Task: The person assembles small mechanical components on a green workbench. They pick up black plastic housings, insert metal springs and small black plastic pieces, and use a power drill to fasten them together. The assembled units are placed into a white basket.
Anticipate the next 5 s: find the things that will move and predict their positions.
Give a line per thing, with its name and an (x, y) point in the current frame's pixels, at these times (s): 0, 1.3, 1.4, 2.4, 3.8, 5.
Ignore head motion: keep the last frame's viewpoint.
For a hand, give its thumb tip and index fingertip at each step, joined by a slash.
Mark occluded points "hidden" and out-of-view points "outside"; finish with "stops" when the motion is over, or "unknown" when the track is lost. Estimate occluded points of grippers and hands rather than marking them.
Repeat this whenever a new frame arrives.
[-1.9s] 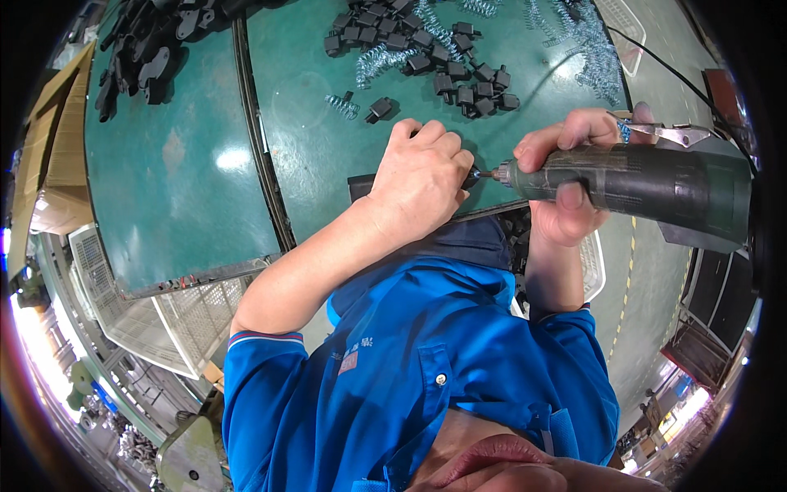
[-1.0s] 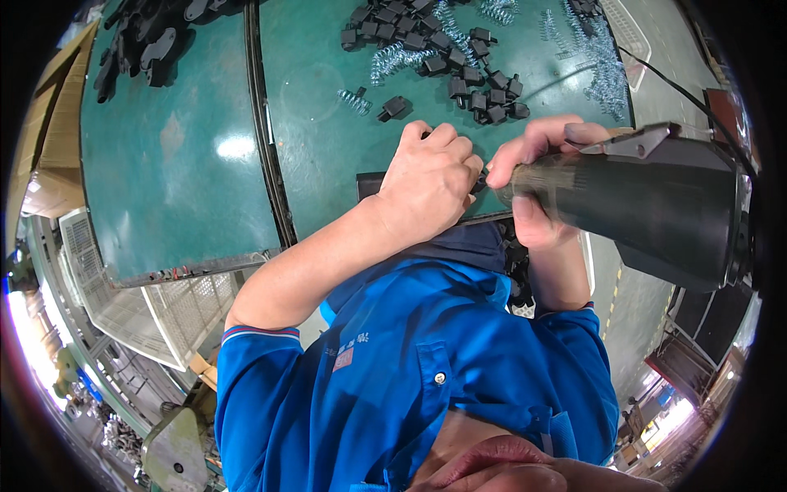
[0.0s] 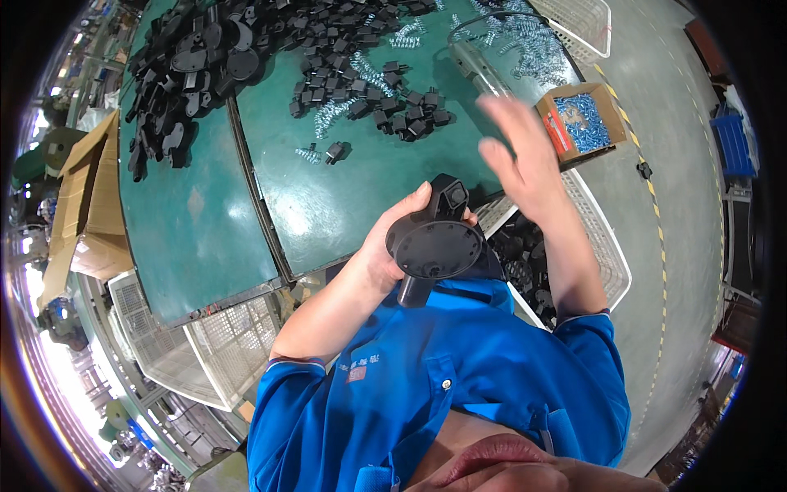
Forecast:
metal coil spring: (306, 155) hidden hidden (347, 175) (350, 195) (390, 176)
small blue screw: hidden hidden hidden (547, 185) (547, 167) hidden
left hand: (417, 180)/(459, 195) (313, 163)/(315, 151) (313, 162)/(315, 149) (358, 182)/(356, 165) (364, 204)/(354, 190) (377, 180)/(381, 170)
right hand: (476, 147)/(482, 103) (585, 112)/(587, 110) (587, 118)/(589, 115) (545, 190)/(553, 181) (543, 169)/(551, 163) (455, 133)/(452, 120)

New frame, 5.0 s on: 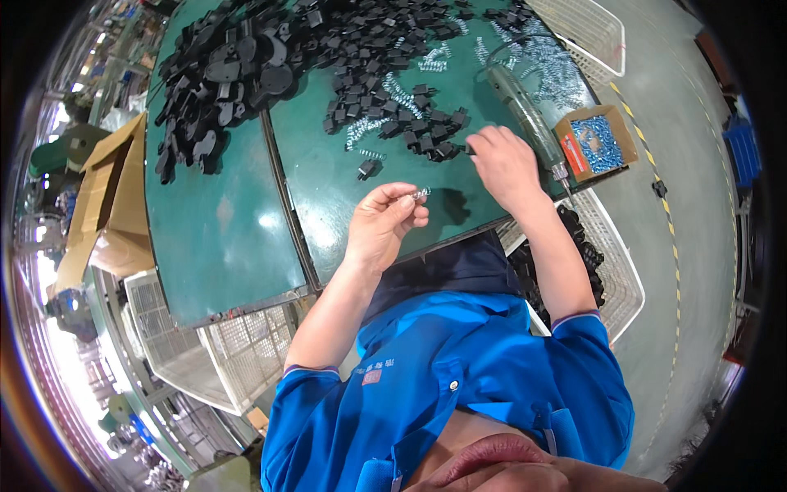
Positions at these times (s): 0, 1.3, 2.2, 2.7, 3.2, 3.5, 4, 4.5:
round black plastic housing: (278, 80) (278, 80) (277, 86) (313, 227) (325, 213) (393, 251) (421, 241) (417, 249)
small black plastic block: (471, 148) (393, 225) (461, 184) (423, 210) (418, 204) (411, 215) (444, 210) (440, 220)
metal coil spring: (418, 194) hidden (446, 192) (415, 215) (408, 206) (402, 210) hidden hidden
left hand: (406, 198)/(410, 188) (383, 225)/(393, 217) (272, 111)/(261, 93) (313, 259)/(294, 233) (341, 211)/(326, 182) (379, 219)/(404, 192) (421, 229)/(426, 195) (419, 238)/(428, 207)
right hand: (478, 155)/(475, 142) (403, 241)/(400, 198) (457, 201)/(465, 181) (429, 223)/(431, 205) (418, 214)/(423, 196) (412, 222)/(421, 202) (451, 225)/(449, 199) (445, 229)/(442, 203)

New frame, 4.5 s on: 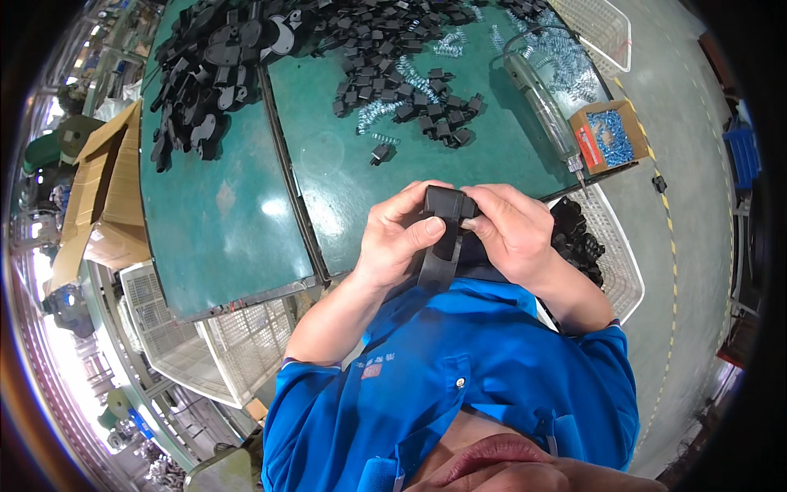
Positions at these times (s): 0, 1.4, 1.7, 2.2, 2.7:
dark green electric screwdriver: (542, 106) (536, 92) (577, 152) (535, 141) (536, 146)
round black plastic housing: (443, 236) (428, 185) (414, 187) (396, 189) (395, 188)
small black plastic block: (469, 207) (437, 191) (445, 193) stops
small blue screw: hidden hidden (449, 187) (413, 183) (416, 183)
left hand: (443, 225)/(450, 194) (430, 211)/(431, 182) (436, 210)/(437, 181) (440, 209)/(441, 180) (444, 208)/(439, 187)
right hand: (467, 216)/(468, 189) (531, 137)/(548, 95) (486, 187)/(522, 112) (449, 173)/(508, 80) (434, 178)/(479, 90)

